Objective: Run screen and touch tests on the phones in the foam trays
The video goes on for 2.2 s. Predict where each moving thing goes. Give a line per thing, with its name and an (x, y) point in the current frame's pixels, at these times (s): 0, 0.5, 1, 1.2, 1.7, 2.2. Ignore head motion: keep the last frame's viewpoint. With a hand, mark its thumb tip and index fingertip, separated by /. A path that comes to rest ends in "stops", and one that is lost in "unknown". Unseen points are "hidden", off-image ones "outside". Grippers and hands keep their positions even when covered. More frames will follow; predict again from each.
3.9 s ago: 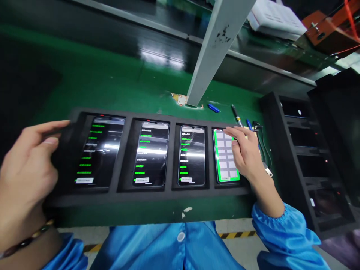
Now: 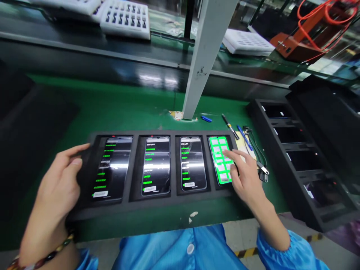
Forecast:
left hand: (78, 160)/(87, 145) (68, 162)/(79, 151) (76, 175)/(86, 164) (88, 172)/(102, 166) (138, 177)/(153, 168) (99, 168)/(112, 160)
right hand: (233, 164)/(223, 152) (243, 162)/(238, 149) (239, 171)/(229, 162) (236, 167)/(227, 158) (210, 170)/(198, 163) (237, 164)/(226, 159)

